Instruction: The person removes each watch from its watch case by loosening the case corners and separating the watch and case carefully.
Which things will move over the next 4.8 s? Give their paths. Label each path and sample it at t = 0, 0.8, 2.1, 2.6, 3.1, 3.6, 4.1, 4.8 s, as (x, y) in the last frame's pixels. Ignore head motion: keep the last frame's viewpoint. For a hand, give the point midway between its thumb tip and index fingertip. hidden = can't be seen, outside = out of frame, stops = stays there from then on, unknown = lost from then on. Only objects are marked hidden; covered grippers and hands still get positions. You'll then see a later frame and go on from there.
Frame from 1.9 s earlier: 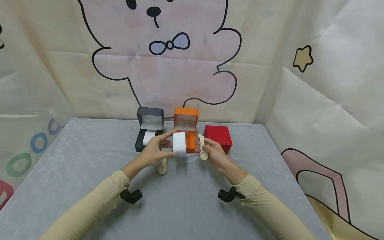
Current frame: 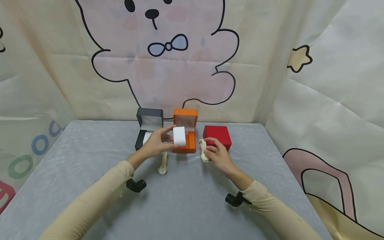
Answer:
cream wristwatch with round face: (204, 153) (204, 154) (204, 162) (202, 165) stops
right hand: (207, 145) (207, 148) (207, 157) (204, 160) (204, 164) (204, 165) (204, 165) (206, 162)

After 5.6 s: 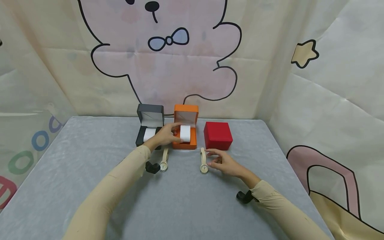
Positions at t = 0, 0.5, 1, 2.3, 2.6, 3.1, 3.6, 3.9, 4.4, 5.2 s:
left hand: (185, 132) (187, 134) (186, 134) (187, 132) (190, 127) (200, 127) (211, 131) (215, 132) stops
right hand: (209, 158) (209, 158) (210, 158) (218, 155) (225, 151) (235, 145) (240, 142) (241, 143) (237, 144) (230, 139)

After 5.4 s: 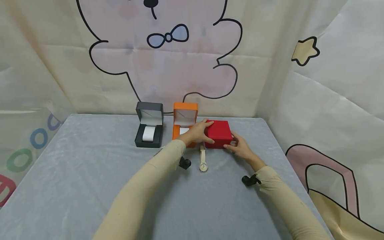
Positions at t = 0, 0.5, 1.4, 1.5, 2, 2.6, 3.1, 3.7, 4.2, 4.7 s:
left hand: (217, 131) (217, 131) (218, 129) (218, 128) (218, 123) (218, 116) (216, 110) (217, 112) (214, 109) (212, 114)

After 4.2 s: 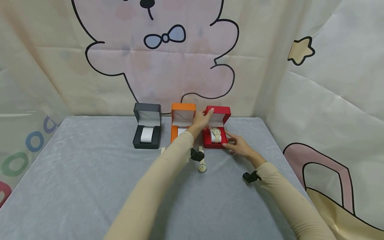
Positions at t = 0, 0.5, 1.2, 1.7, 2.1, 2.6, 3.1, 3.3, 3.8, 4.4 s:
left hand: (212, 109) (210, 114) (214, 128) (216, 132) (217, 134) (217, 135) (217, 136) (217, 135) (219, 133) (220, 131)

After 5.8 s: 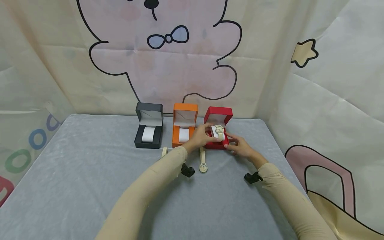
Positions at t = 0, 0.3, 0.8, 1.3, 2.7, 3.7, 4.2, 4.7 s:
white watch cushion: (216, 133) (216, 134) (214, 134) (218, 138) (222, 147) stops
cream wristwatch with squarish face: (220, 131) (219, 131) (218, 132) (222, 134) (227, 146) (228, 147) (231, 144) (231, 148)
left hand: (220, 133) (220, 133) (218, 133) (221, 137) (226, 147) (223, 146) stops
right hand: (228, 140) (228, 139) (232, 139) (232, 135) (226, 147) (226, 145) (229, 142) (231, 140)

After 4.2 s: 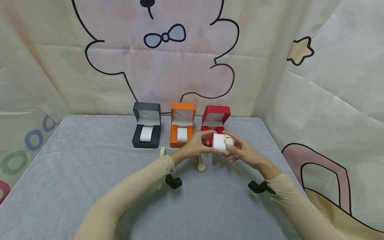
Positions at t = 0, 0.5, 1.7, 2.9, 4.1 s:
white watch cushion: (220, 143) (219, 146) (216, 139) (217, 134) (216, 134)
cream wristwatch with squarish face: (229, 143) (228, 146) (230, 147) (236, 155) (242, 165)
left hand: (221, 142) (220, 144) (217, 137) (218, 134) (218, 134)
right hand: (227, 141) (228, 139) (232, 143) (238, 151) (243, 161)

